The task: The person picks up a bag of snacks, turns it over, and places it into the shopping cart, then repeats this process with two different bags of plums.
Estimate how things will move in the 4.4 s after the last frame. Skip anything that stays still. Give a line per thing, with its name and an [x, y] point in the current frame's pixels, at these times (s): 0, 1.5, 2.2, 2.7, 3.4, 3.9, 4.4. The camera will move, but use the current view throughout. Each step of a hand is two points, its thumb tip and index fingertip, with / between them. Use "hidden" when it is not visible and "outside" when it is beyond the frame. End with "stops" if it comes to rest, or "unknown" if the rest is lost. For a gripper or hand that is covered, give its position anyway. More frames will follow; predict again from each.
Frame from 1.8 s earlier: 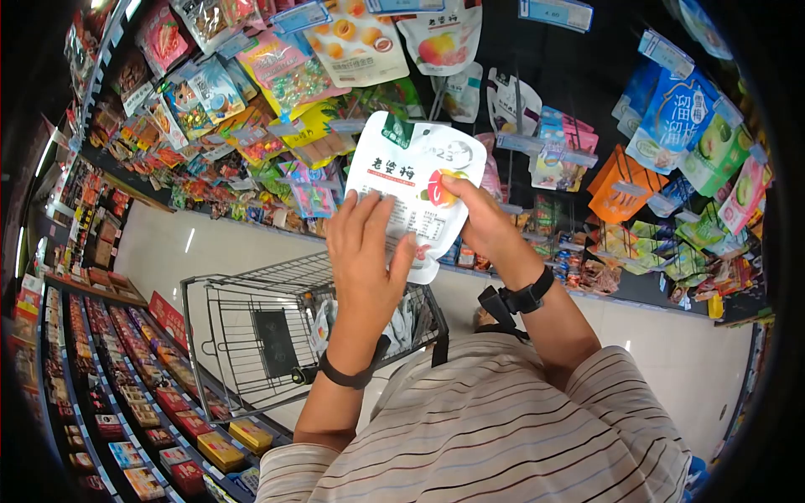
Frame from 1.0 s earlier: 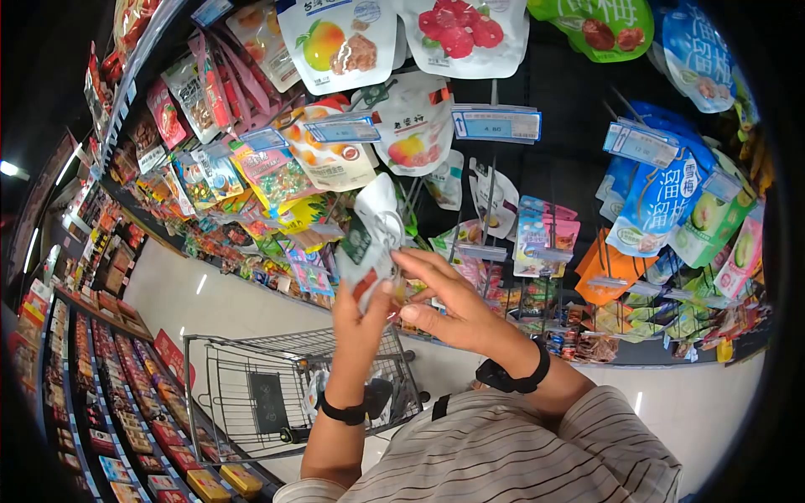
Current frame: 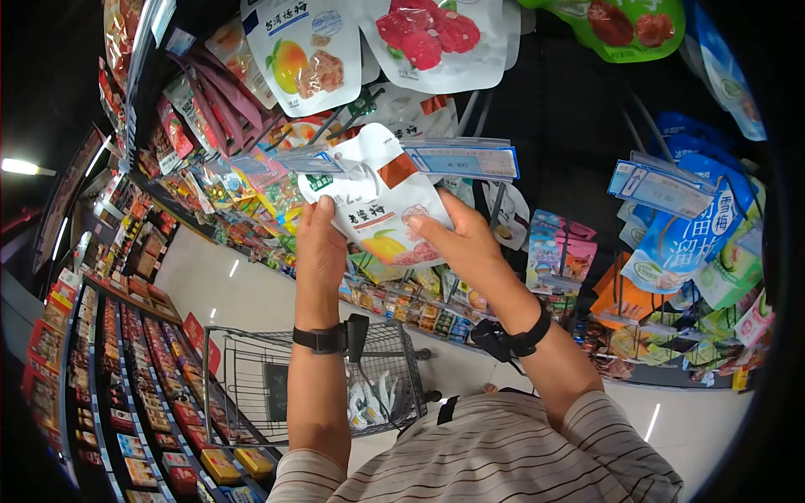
white plum pouch with red-brown band: [377, 201] [400, 144] [420, 157] stops
left hand: [321, 197]/[333, 179] [358, 137]/[359, 137] [296, 348]/[304, 350] [285, 373]/[288, 376] [352, 386]/[353, 389] [374, 399]/[373, 401] [376, 401]/[376, 403]
right hand: [414, 222]/[408, 195] [448, 212]/[455, 177] [404, 353]/[403, 349] [375, 384]/[378, 381] [374, 388]/[378, 387] [400, 402]/[404, 401] [404, 411]/[407, 409]

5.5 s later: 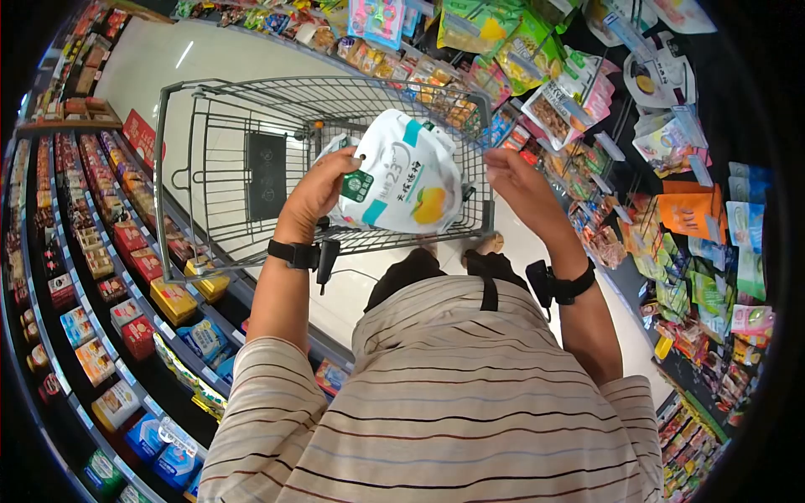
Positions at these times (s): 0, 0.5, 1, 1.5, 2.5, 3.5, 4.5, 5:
white plum pouch with teal band: [402, 174] [430, 194] [463, 184] [532, 138] [589, 154] [588, 184] [583, 164] [554, 150]
left hand: [354, 161]/[367, 156] [378, 146]/[400, 142] [378, 111]/[427, 121] [485, 159]/[496, 145] [552, 145]/[554, 139] [559, 162]/[558, 159] [575, 146]/[602, 176] [566, 144]/[574, 163]
right hand: [490, 174]/[488, 157] [483, 186]/[474, 173] [531, 185]/[512, 177] [587, 172]/[570, 157] [617, 212]/[603, 202] [618, 234]/[604, 218] [581, 274]/[572, 234] [604, 240]/[600, 189]

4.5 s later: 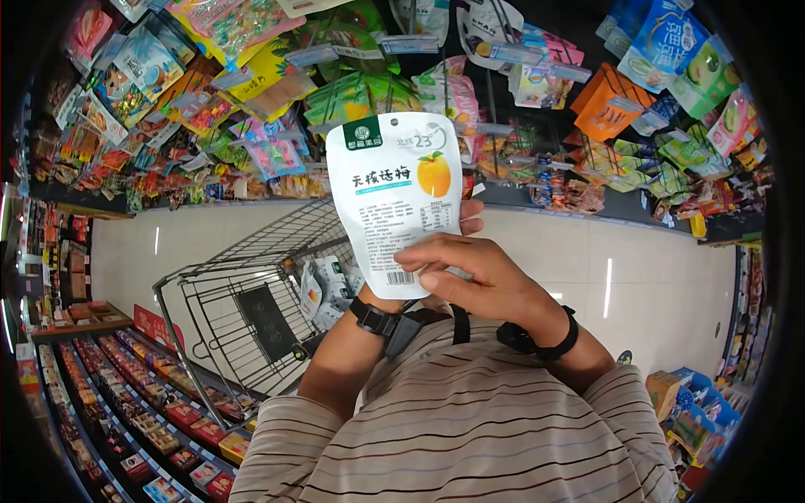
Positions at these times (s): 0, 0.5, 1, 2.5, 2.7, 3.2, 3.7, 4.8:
white plum pouch with teal band: [396, 201] [401, 197] [427, 159] [414, 86] [412, 82] [421, 44] [430, 33] [427, 27]
left hand: [392, 190]/[448, 181] [398, 187]/[431, 188] [404, 151]/[397, 152] [403, 77]/[396, 82] [402, 72]/[394, 77] [384, 107]/[371, 111] [367, 159]/[359, 161] [347, 208]/[351, 209]
right hand: [424, 283]/[406, 260] [438, 243]/[427, 204] [473, 153]/[460, 155] [463, 72]/[451, 77] [458, 72]/[450, 79] [454, 36]/[451, 43] [464, 23]/[462, 29] [440, 102]/[431, 107]

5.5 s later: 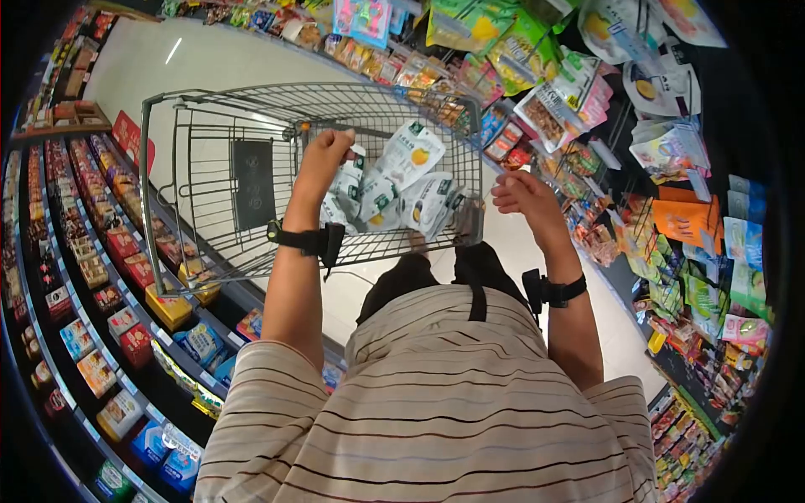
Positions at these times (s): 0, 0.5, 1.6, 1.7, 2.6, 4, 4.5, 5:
white prune pouch with purple band: [428, 201] [428, 201] [464, 209] [469, 210] [564, 270] [624, 307] [637, 308] [637, 333]
left hand: [351, 133]/[349, 146] [407, 164]/[405, 167] [466, 213]/[463, 207] [476, 203]/[474, 198] [536, 208]/[566, 214] [611, 324]/[611, 306] [624, 326]/[620, 307] [633, 316]/[636, 310]
right hand: [510, 178]/[499, 181] [491, 192]/[481, 197] [534, 225]/[522, 224] [537, 223]/[528, 217] [616, 277]/[600, 261] [643, 331]/[631, 315] [652, 332]/[646, 313] [645, 391]/[655, 361]

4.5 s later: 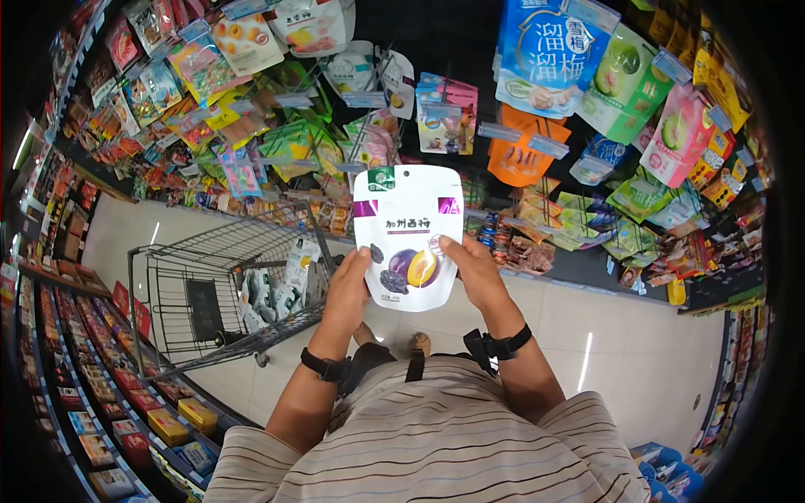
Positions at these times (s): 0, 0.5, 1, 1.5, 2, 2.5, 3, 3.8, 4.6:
white prune pouch with purple band: [407, 236] [377, 246] [324, 257] [326, 244] [326, 188] [321, 169] [314, 171] [360, 176] [374, 134]
left hand: [364, 250]/[378, 246] [371, 238]/[390, 235] [344, 245]/[399, 250] [346, 231]/[395, 237] [339, 184]/[381, 188] [330, 167]/[364, 172] [326, 167]/[354, 171] [334, 180]/[341, 188] [345, 116]/[349, 122]
right hand: [443, 241]/[433, 235] [400, 277]/[394, 245] [388, 319]/[359, 301] [393, 292]/[362, 280] [392, 189]/[376, 193] [374, 153]/[364, 157] [351, 153]/[345, 155] [361, 159]/[365, 152] [397, 117]/[396, 126]

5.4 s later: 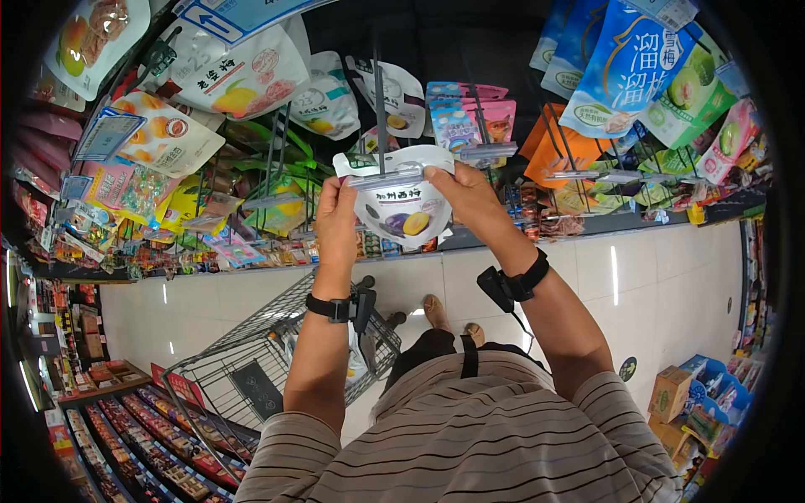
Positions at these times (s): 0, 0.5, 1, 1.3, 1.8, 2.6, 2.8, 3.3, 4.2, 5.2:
white prune pouch with purple band: [398, 196] [396, 191] [392, 145] [389, 120] [393, 110] stops
white snack pouch with reddish fruit picture: hidden hidden hidden hidden hidden hidden hidden [292, 411] [319, 390] [251, 412]
left hand: [349, 186]/[351, 181] [349, 174]/[356, 181] [347, 127]/[351, 133] [345, 111]/[352, 119] [337, 144]/[335, 140] [331, 399]/[338, 402] [299, 394]/[305, 397] [277, 367]/[282, 371] [313, 384]/[318, 377] [235, 417]/[238, 413]
right hand: [429, 172]/[423, 178] [428, 167]/[421, 169] [433, 186]/[439, 160] [451, 216]/[455, 191] [487, 270]/[486, 253] [462, 361]/[456, 359] [447, 357]/[443, 356] [369, 357]/[372, 354] [346, 354]/[350, 353] [300, 374]/[305, 369]

